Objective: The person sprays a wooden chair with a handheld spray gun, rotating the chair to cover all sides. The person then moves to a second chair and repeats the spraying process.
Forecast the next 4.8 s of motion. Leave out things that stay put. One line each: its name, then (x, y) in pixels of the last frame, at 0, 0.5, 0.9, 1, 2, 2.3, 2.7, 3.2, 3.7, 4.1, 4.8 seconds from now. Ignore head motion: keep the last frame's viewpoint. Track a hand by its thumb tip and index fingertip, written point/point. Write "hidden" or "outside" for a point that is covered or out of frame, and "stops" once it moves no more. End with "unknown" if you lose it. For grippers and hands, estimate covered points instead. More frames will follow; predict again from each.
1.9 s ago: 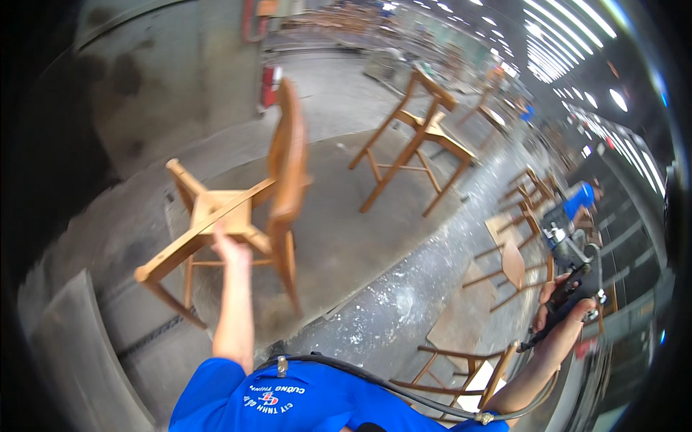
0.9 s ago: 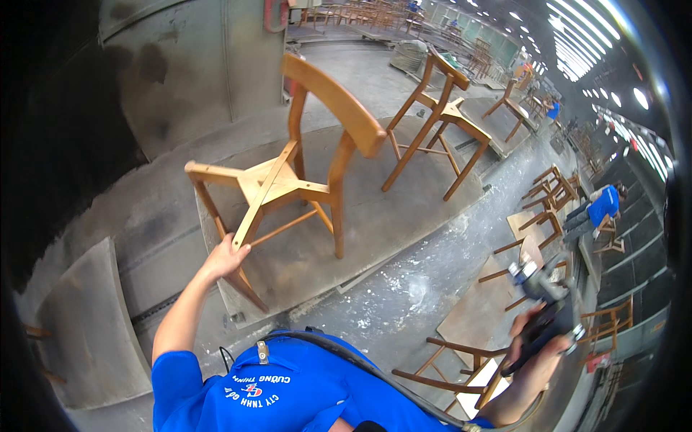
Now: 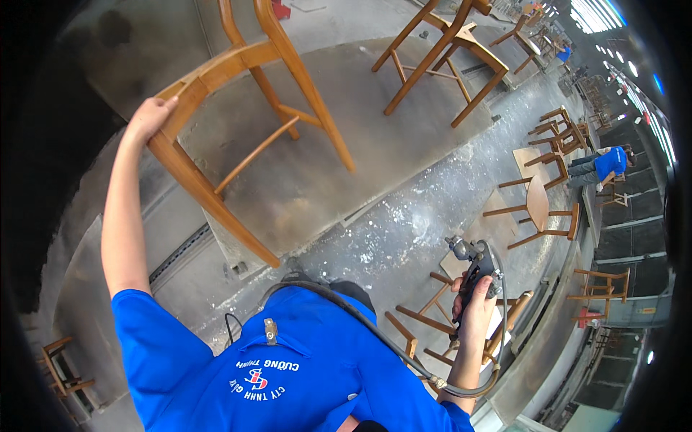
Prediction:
wooden chair frame without seat: (211, 78) (204, 78) (218, 70) (208, 82) (264, 68) (260, 70) (257, 63) (245, 41) (242, 42) (249, 45) (258, 54)
metal spray gun: (479, 270) (498, 241) (504, 193) (509, 184) (438, 73) (427, 112) (453, 132) (469, 145) (462, 186) (460, 200) (434, 211)
dark spray gun hose: (389, 343) (424, 308) (473, 254) (478, 242) (475, 141) (448, 179) (457, 202) (469, 254) (460, 296) (453, 319) (415, 315)
left hand: (177, 97)/(167, 112) (153, 93)/(143, 113) (147, 109)/(135, 129) (148, 115)/(135, 137) (187, 136)/(172, 156) (184, 135)/(169, 159) (170, 102)/(143, 103) (241, 156)/(236, 155) (244, 146)/(239, 148) (257, 152)/(249, 152) (259, 117)/(233, 109)
right hand: (491, 274)/(465, 277) (515, 239)/(489, 250) (515, 188)/(499, 205) (523, 178)/(503, 193) (449, 72)/(429, 86) (430, 108)/(424, 126) (458, 132)/(451, 149) (506, 173)/(457, 158) (494, 216)/(442, 194) (473, 236)/(452, 206) (438, 225)/(427, 238)

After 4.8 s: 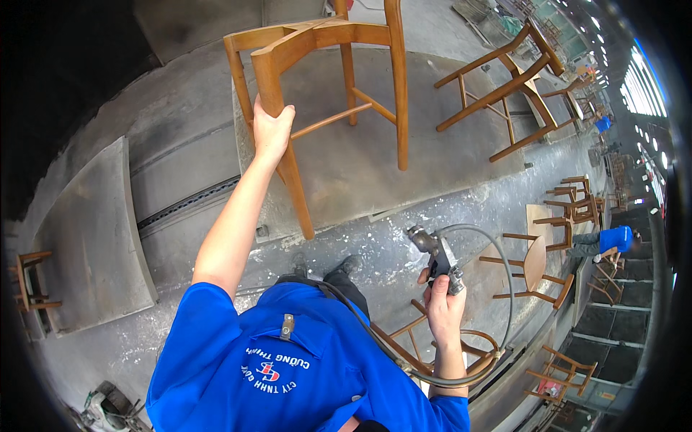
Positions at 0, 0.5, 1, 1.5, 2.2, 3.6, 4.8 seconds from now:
wooden chair frame without seat: (310, 41) (337, 45) (381, 88) (409, 58) (416, 62) (423, 48) (391, 59)
metal spray gun: (439, 256) (437, 270) (488, 323) (487, 299) (471, 255) (527, 208) (571, 173)
dark spray gun hose: (389, 351) (396, 360) (409, 344) (411, 317) (436, 293) (531, 287) (562, 260)
left hand: (292, 106)/(268, 89) (315, 130)/(295, 115) (338, 202)/(317, 184) (358, 160)/(342, 136) (264, 249)/(263, 252) (415, 80)/(400, 107) (364, 86)/(345, 101)
right hand: (439, 272)/(424, 280) (425, 285)/(433, 276) (474, 362)/(475, 312) (506, 319)/(472, 296) (481, 253)/(461, 262) (536, 214)/(518, 217) (581, 192)/(558, 176)

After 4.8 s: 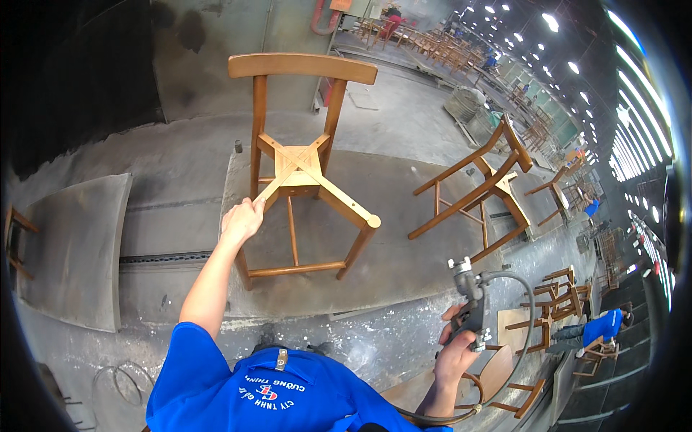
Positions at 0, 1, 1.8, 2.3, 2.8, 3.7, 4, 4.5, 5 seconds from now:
wooden chair frame without seat: (297, 170) (305, 185) (313, 195) (320, 205) (320, 201) (306, 158) (308, 156) (312, 155) (301, 132)
metal spray gun: (471, 305) (368, 318) (399, 339) (421, 366) (475, 370) (448, 384) (428, 401) (481, 361) (430, 391)
dark spray gun hose: (427, 418) (379, 424) outside outside outside outside (349, 431) (382, 418) (352, 430)
left hand: (260, 198)/(249, 210) (269, 235)/(254, 225) (273, 249)/(259, 236) (281, 266)/(264, 248) (284, 258)/(272, 243) (270, 169)/(265, 176) (271, 162)/(267, 175) (268, 159)/(265, 172) (255, 120)/(238, 121)
right hand: (474, 335)/(459, 307) (374, 365)/(361, 311) (383, 384)/(394, 337) (404, 411)/(421, 360) (465, 399)/(461, 369) (457, 401)/(436, 383) (439, 405)/(416, 403) (491, 378)/(460, 365) (440, 397)/(419, 394)

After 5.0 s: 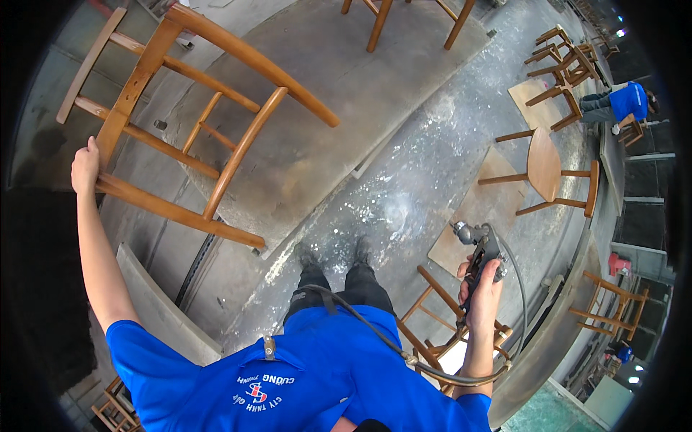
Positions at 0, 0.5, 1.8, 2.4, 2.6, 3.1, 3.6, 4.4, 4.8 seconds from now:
wooden chair frame without seat: (138, 89) (125, 85) (111, 87) (102, 116) (110, 125) (232, 64) outside stops
metal spray gun: (482, 252) (410, 248) (318, 199) (398, 183) (403, 151) (455, 219) (396, 313) (311, 333) (401, 239)
dark spray gun hose: (405, 356) (332, 334) (304, 259) (341, 273) (354, 264) (409, 324) (344, 360) (341, 385) (370, 314)
left hand: (95, 135)/(91, 150) (84, 119)/(79, 140) (62, 142)/(63, 157) (69, 184)/(74, 195) (78, 197)/(84, 208) (215, 145)/(202, 141) (209, 136)/(198, 125) (301, 319)/(298, 312) (297, 262)/(289, 263)
right hand: (500, 259)/(471, 259) (429, 267)/(402, 257) (323, 213)/(312, 204) (414, 183)/(388, 188) (433, 158)/(389, 158) (470, 226)/(447, 229) (391, 332)/(394, 315) (306, 352)/(321, 338) (398, 248)/(399, 261)

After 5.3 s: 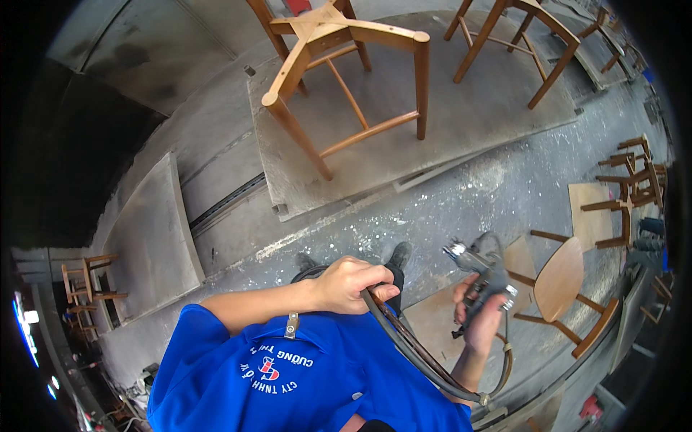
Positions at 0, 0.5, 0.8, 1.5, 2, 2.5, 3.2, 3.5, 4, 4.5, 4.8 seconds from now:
metal spray gun: (487, 275) (521, 251) (521, 248) (292, 146) (139, 216) (114, 252) (100, 304) (102, 297) (94, 306) stops
dark spray gun hose: (402, 346) (442, 336) (438, 336) (276, 253) (181, 289) (140, 305) (108, 326) (110, 321) (108, 327) (109, 338) (108, 335)
left hand: (395, 295)/(385, 287) (425, 272)/(413, 265) (415, 267)/(404, 259) (255, 238)/(259, 243) (168, 304)/(173, 308) (135, 325)/(137, 329) (102, 342)/(104, 343) (107, 336)/(110, 336) (118, 344)/(121, 346) (119, 345)/(120, 343) (115, 340)/(114, 332)
right hand: (505, 297)/(466, 282) (538, 287)/(505, 252) (530, 286)/(501, 250) (260, 144)/(284, 131) (133, 211)/(148, 221) (106, 247)/(118, 255) (97, 302)/(103, 305) (98, 294)/(104, 296) (93, 306)/(97, 308) stops

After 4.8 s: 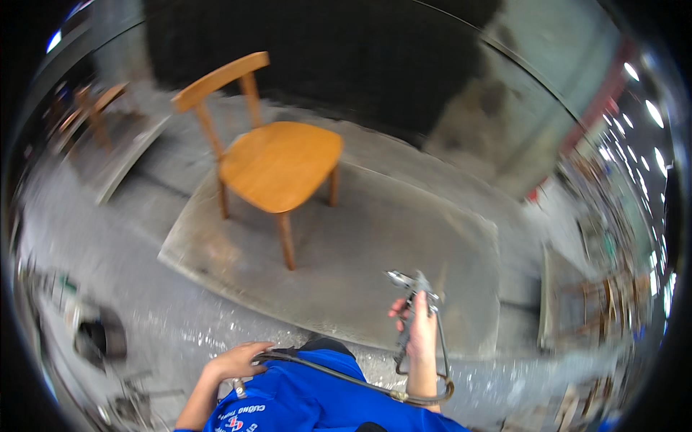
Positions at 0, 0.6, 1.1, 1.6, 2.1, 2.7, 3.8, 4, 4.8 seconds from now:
metal spray gun: (416, 294) (348, 365) (312, 388) (312, 392) (235, 391) (223, 391) (295, 270) (309, 263) (287, 261)
wooden chair with seat: (281, 164) (291, 168) (294, 191) (302, 188) (318, 158) (325, 152) (326, 118) (326, 116) (320, 126)
dark spray gun hose: (335, 374) (234, 356) (199, 357) (207, 360) (175, 337) (172, 323) (216, 273) (232, 279) (228, 283)
left hand: (264, 365)/(269, 345) (208, 121)/(204, 116) (211, 141)/(210, 146) (221, 126)/(221, 130) (257, 98)/(254, 99) (263, 108)/(258, 110) (254, 200)/(248, 198) (254, 193)/(249, 192) (255, 206)/(249, 204)
right hand: (421, 292)/(404, 295) (352, 369)/(337, 360) (314, 393)/(306, 380) (310, 399)/(305, 385) (216, 391)/(247, 382) (196, 401)/(219, 382) (288, 280)/(294, 277) (298, 267)/(310, 262) (287, 262)/(277, 270)

